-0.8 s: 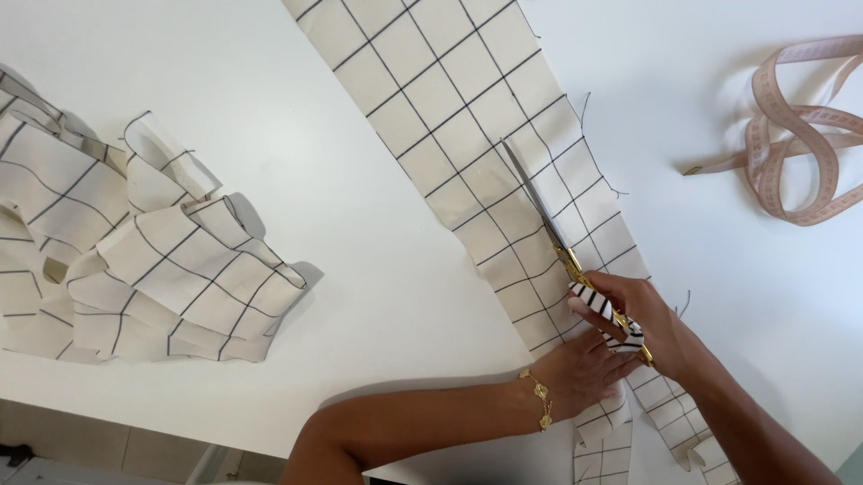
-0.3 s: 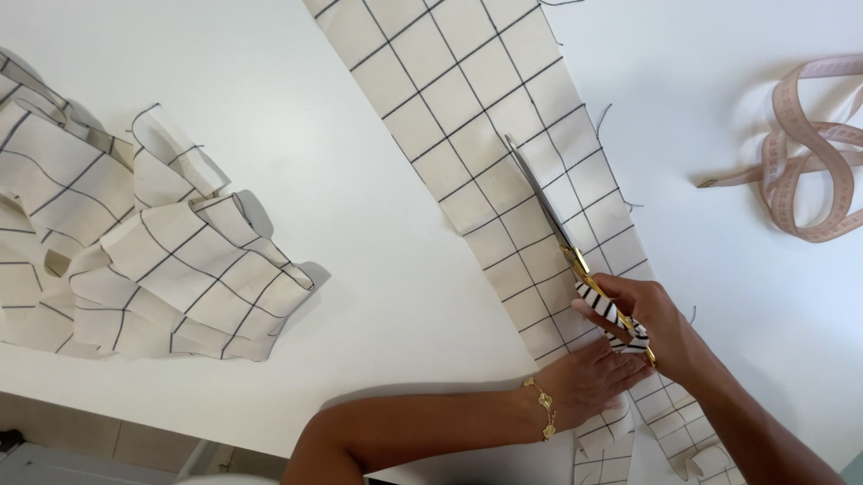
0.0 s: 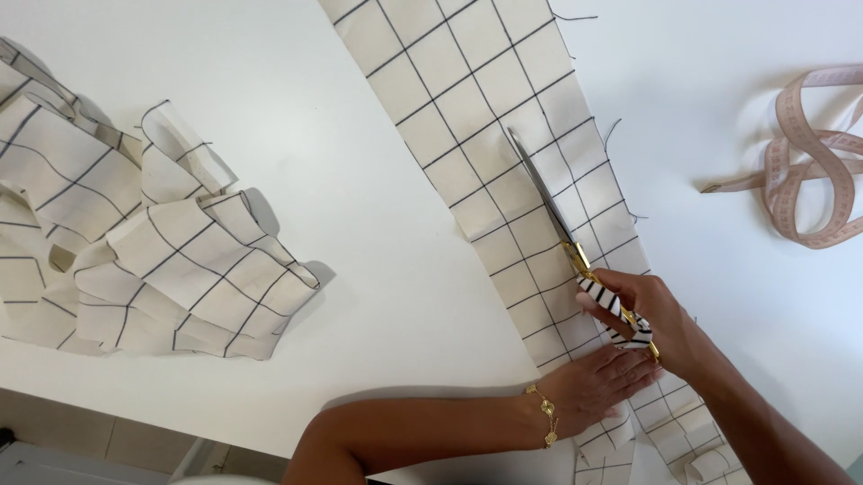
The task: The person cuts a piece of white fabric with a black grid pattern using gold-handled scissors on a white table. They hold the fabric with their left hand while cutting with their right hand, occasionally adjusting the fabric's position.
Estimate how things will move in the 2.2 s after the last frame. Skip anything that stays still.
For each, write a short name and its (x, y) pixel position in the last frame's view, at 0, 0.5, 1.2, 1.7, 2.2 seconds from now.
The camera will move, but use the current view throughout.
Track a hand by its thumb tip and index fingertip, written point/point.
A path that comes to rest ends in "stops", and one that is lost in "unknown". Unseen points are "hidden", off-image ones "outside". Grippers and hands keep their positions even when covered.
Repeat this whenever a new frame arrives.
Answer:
gold-handled scissors: (576, 252) (568, 242) (561, 237) (557, 230) (554, 236)
long strip of white grid fabric: (529, 209) (530, 213) (536, 229) (538, 238) (539, 250)
left hand: (620, 417)/(658, 371) (620, 421)/(661, 376) (616, 435)/(663, 391) (616, 445)/(661, 402) (615, 457)/(658, 414)
right hand: (578, 298)/(611, 315) (566, 285)/(592, 305) (558, 278)/(590, 304) (556, 276)/(574, 296) (584, 316)/(567, 295)

